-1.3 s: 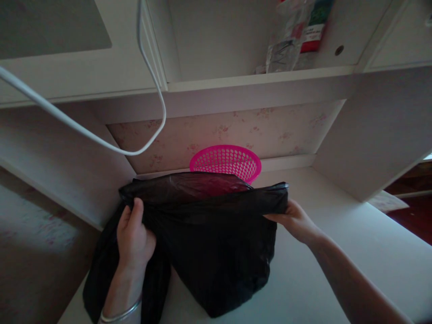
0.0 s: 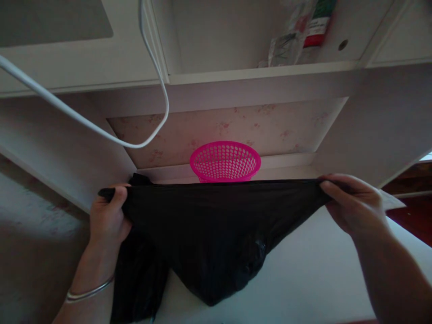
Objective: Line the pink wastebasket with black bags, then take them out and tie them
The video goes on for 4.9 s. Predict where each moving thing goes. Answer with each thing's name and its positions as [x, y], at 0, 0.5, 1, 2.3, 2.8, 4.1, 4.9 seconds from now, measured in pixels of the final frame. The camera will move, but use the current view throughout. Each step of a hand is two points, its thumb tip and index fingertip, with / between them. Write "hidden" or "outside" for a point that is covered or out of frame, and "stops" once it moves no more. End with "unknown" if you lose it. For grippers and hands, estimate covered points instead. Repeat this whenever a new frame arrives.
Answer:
filled black trash bag: [215, 232] [219, 235] [226, 254] [225, 267] [227, 274] [236, 265] [235, 275]
left hand: [126, 183]/[125, 188] [150, 219]/[157, 183] [185, 193]/[187, 203] [231, 222]/[227, 217] [241, 250]/[247, 242] [229, 218]/[231, 209] [228, 242]/[244, 228]
right hand: [316, 181]/[327, 177] [328, 221]/[294, 176] [263, 202]/[251, 212] [227, 233]/[219, 233] [235, 252]/[228, 208] [253, 219]/[246, 215] [242, 232]/[233, 224]

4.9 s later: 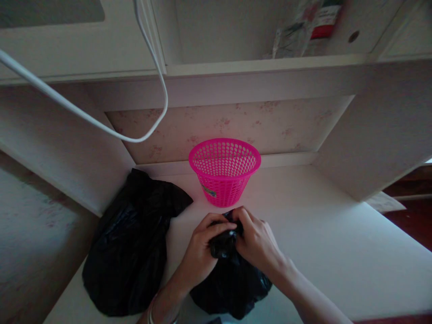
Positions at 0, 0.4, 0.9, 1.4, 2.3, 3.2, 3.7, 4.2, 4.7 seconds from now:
filled black trash bag: [230, 273] [229, 269] [232, 262] [234, 254] [222, 265] [302, 222] [304, 207] [300, 198] [300, 198]
empty black trash bag: [131, 245] [131, 245] [131, 245] [131, 245] [131, 245] [131, 245] [131, 245] [131, 245] [143, 235]
left hand: [224, 240]/[241, 227] [220, 247]/[241, 240] [211, 254]/[237, 245] [218, 287]/[232, 289] [235, 224]/[249, 223] [220, 249]/[222, 243] [210, 253]/[212, 258] [159, 235]/[156, 227] [184, 241]/[181, 230]
right hand: [239, 230]/[230, 222] [241, 239]/[221, 224] [238, 209]/[235, 203] [246, 202]/[244, 200] [216, 251]/[216, 234] [302, 198]/[296, 195] [298, 185]/[299, 185] [270, 206]/[273, 183] [240, 185]/[237, 180]

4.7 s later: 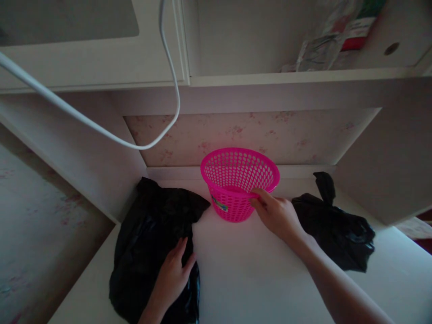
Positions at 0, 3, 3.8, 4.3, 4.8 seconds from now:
empty black trash bag: [154, 248] hidden [267, 183] [263, 186] [259, 208]
pink plastic wastebasket: [238, 184] [244, 228] stops
right hand: [253, 198]/[249, 193] [268, 143]/[264, 136] [301, 196]/[312, 216] [290, 208]/[293, 189] [287, 221]/[289, 222]

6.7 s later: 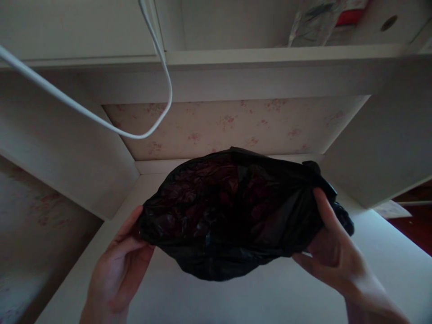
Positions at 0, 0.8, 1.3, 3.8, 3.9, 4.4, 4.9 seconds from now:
empty black trash bag: [229, 214] [228, 222] [222, 223] [233, 224] [236, 222] [226, 223] [220, 208]
left hand: [147, 230]/[138, 208] [167, 254]/[123, 211] [189, 251]/[159, 211] [173, 166]/[173, 169] [180, 179]/[183, 175] [216, 289]/[227, 265] [225, 279]/[247, 251]
right hand: [292, 242]/[316, 192] [282, 254]/[319, 197] [273, 251]/[288, 205] [281, 172]/[276, 173] [290, 180]/[282, 174] unknown

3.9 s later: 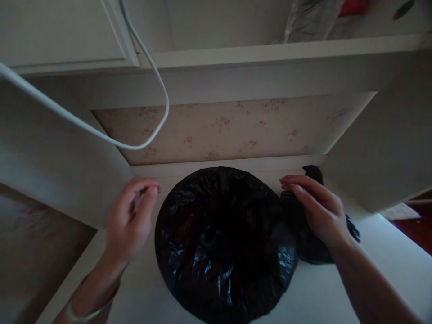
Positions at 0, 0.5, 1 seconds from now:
empty black trash bag: [226, 243] [219, 236] [213, 221]
left hand: [164, 194]/[168, 189] [203, 321]/[217, 290] [211, 315]/[237, 279]

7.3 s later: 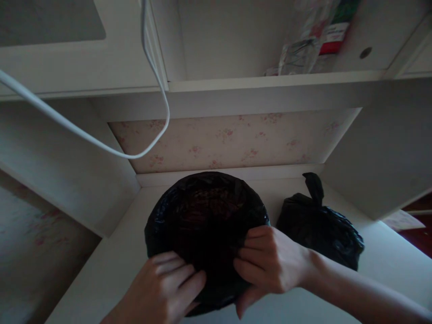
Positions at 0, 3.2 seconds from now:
empty black trash bag: [208, 236] [219, 238]
pink plastic wastebasket: [208, 238] [219, 241]
right hand: [233, 307]/[244, 269] [253, 252]/[250, 239]

